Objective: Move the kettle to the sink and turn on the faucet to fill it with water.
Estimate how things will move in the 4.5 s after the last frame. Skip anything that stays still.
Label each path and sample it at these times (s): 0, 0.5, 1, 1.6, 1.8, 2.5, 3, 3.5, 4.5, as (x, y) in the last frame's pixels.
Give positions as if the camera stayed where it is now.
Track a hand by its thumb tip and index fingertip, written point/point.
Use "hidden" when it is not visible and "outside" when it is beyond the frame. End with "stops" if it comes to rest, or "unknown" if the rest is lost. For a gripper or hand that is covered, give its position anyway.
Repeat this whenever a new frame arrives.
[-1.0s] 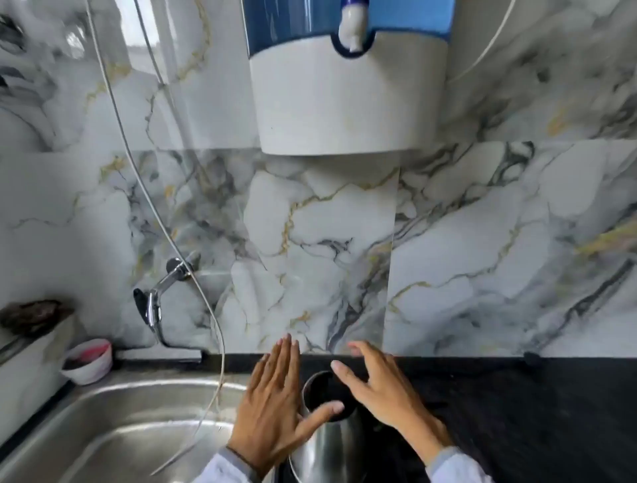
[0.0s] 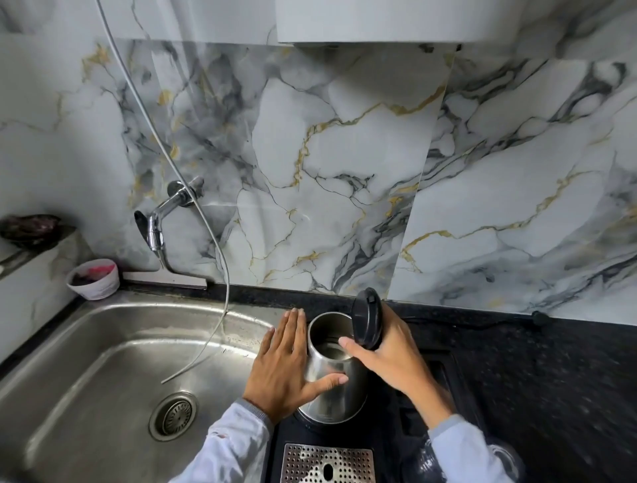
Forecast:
stainless steel electric kettle: (334, 376) (314, 363) (194, 321) (154, 299) (155, 301) (143, 293) stops
black hinged kettle lid: (367, 319) (345, 301) (223, 265) (182, 259) (179, 259) (172, 251) (176, 253) stops
left hand: (345, 379)/(301, 309) (324, 364)/(282, 319) (199, 324)/(170, 292) (141, 265)/(135, 239) (162, 240)/(146, 247) (135, 253)/(142, 239) (139, 288)/(136, 264) (143, 289)/(137, 267) (146, 233)/(162, 223)
right hand: (341, 344)/(357, 315) (332, 324)/(351, 323) (217, 289)/(248, 290) (172, 278)/(201, 279) (169, 277)/(198, 277) (157, 269)/(187, 271) (162, 272)/(190, 273) stops

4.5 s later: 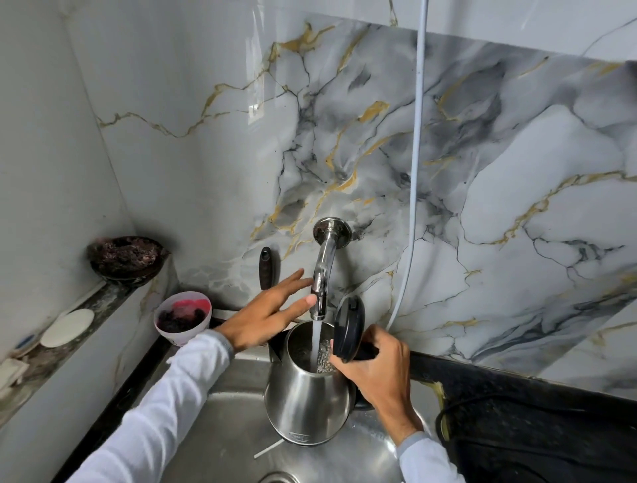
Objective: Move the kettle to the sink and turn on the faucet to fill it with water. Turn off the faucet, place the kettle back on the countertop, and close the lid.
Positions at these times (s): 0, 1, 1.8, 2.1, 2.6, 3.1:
stainless steel electric kettle: (311, 388) (396, 451) outside outside outside outside
black hinged kettle lid: (348, 328) (434, 368) outside outside outside outside
left hand: (317, 299)/(321, 277) (397, 473)/(348, 359) outside outside/(549, 479) outside/(583, 475) outside/(632, 474)
right hand: (329, 354)/(350, 350) (412, 405)/(444, 403) outside outside outside outside

